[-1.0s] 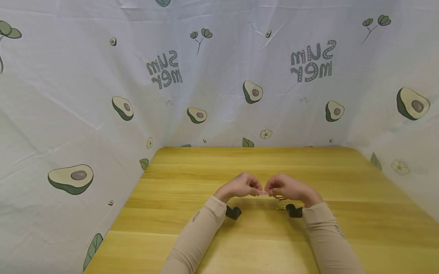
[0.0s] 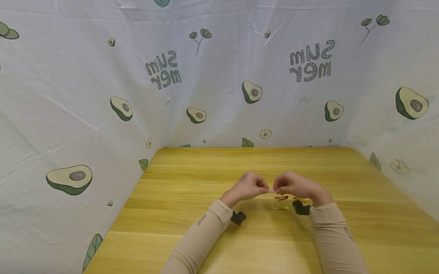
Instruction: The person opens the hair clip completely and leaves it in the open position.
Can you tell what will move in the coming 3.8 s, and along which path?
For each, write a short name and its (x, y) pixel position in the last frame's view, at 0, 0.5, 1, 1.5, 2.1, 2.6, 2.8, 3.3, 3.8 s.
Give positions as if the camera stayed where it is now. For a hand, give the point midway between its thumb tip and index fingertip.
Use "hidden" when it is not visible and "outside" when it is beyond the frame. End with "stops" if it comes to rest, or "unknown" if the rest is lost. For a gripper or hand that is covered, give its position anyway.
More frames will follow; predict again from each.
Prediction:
pink hair clip: (272, 190) (274, 190) (280, 190) (290, 197) (299, 204) (301, 206) (302, 206) stops
left hand: (278, 193) (281, 193) (286, 193) (295, 199) (306, 208) (307, 208) (307, 208) (308, 210) (302, 209)
right hand: (284, 194) (286, 193) (291, 194) (300, 200) (311, 209) (315, 210) (316, 211) stops

